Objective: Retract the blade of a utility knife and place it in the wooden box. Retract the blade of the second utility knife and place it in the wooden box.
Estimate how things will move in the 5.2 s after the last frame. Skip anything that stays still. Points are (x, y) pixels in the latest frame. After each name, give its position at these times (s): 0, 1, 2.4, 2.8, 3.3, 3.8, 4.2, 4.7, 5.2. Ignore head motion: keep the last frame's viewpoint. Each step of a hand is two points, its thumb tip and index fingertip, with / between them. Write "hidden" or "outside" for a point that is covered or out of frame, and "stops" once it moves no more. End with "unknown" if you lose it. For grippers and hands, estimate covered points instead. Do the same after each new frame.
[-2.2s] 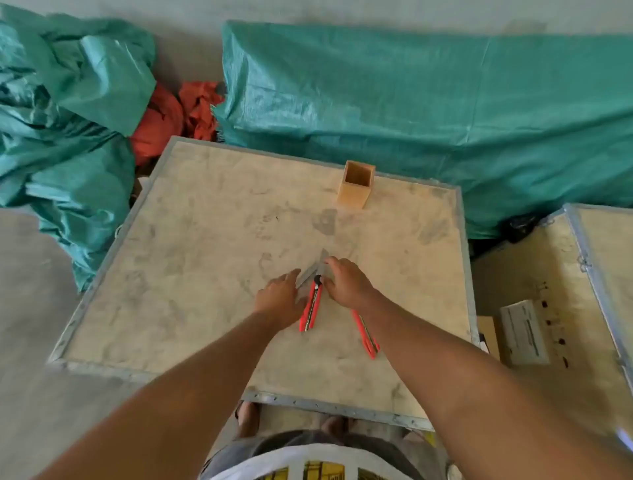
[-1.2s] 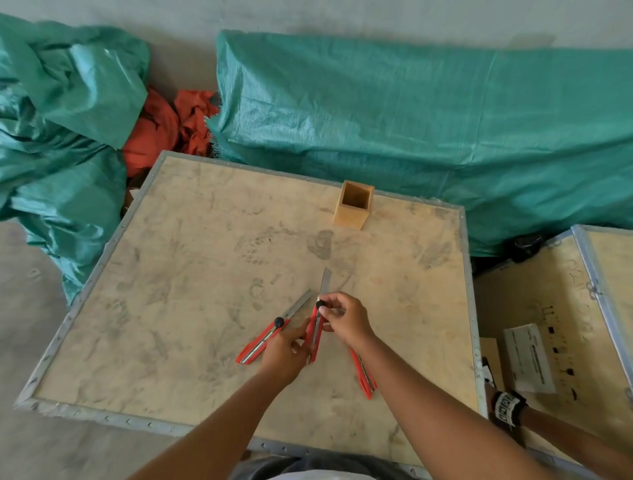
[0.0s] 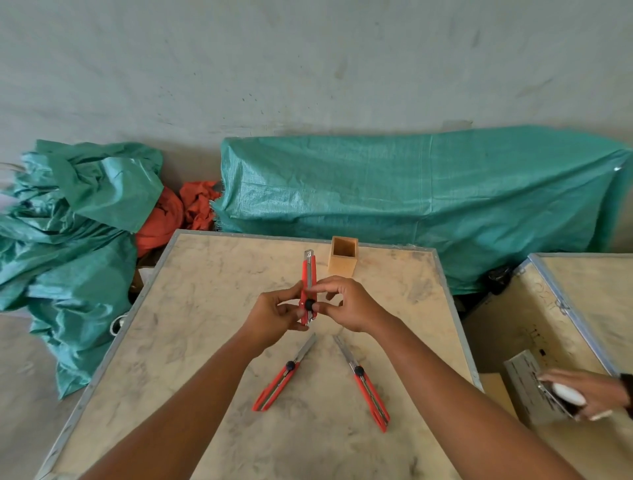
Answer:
red utility knife: (309, 287) (325, 274) (346, 241) stops
red utility knife: (278, 383) (278, 383) (278, 383) (278, 383) (278, 383) (255, 362) (253, 359) (281, 340) (345, 316)
left hand: (302, 313)/(308, 286) (318, 298)/(322, 272) (337, 255)/(334, 233) (339, 254)/(333, 232) (305, 307)/(298, 290) (272, 395)/(279, 382) (263, 403)/(277, 397) (291, 376)/(303, 355) (320, 341)/(329, 315)
right hand: (313, 305)/(305, 292) (322, 292)/(324, 283) (352, 240)/(347, 234) (358, 244)/(354, 238) (330, 322)/(324, 313) (292, 380)/(292, 364) (291, 373)/(292, 366) (311, 339)/(309, 329) (336, 316)/(332, 304)

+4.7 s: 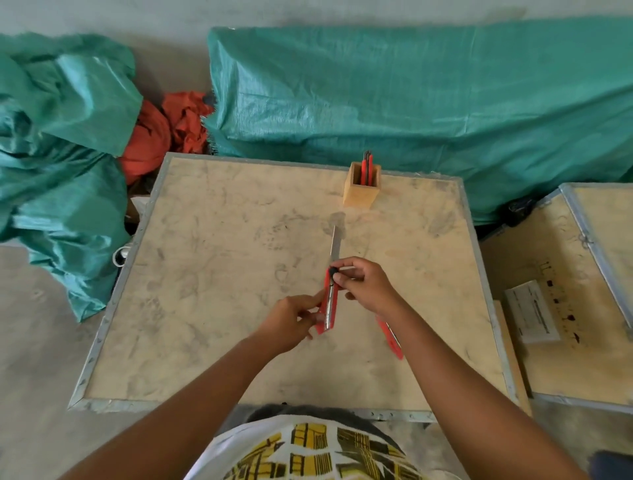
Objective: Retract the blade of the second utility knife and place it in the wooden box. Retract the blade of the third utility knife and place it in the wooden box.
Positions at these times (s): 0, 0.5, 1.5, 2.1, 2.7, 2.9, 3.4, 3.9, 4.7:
red utility knife: (329, 296) (360, 256) (362, 225) (368, 222) (387, 174) (390, 146) (371, 160) (363, 166) (362, 168)
left hand: (316, 315)/(327, 294) (349, 281)/(359, 254) (353, 250)/(358, 222) (359, 248)/(364, 220) (367, 198)/(377, 178) (367, 171)/(373, 153) (364, 186)/(355, 158) (359, 185)/(354, 161) (377, 303)/(357, 286)
right hand: (335, 277)/(333, 267) (368, 256)/(362, 242) (364, 250)/(359, 230) (363, 245)/(369, 235) (391, 181)/(389, 170) (394, 156)/(392, 145) (376, 168)/(371, 161) (379, 176)/(374, 169) (397, 292)/(382, 289)

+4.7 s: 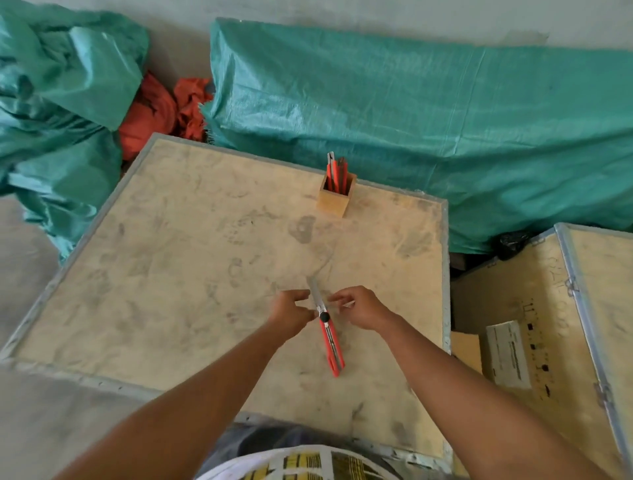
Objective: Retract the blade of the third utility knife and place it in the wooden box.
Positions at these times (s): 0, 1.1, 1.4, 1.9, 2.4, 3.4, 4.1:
red utility knife: (330, 339) (333, 316) (322, 271) (289, 226) (277, 217) (312, 200) (356, 166)
left hand: (317, 315)/(305, 294) (321, 337)/(329, 310) (304, 296)/(320, 267) (274, 249)/(283, 219) (263, 243)/(275, 212) (299, 231)/(307, 200) (322, 186)/(333, 163)
right hand: (345, 308)/(331, 301) (342, 299)/(336, 291) (334, 253)/(329, 242) (291, 244)/(285, 227) (277, 244)/(268, 224) (296, 225)/(305, 212) (358, 174)/(356, 159)

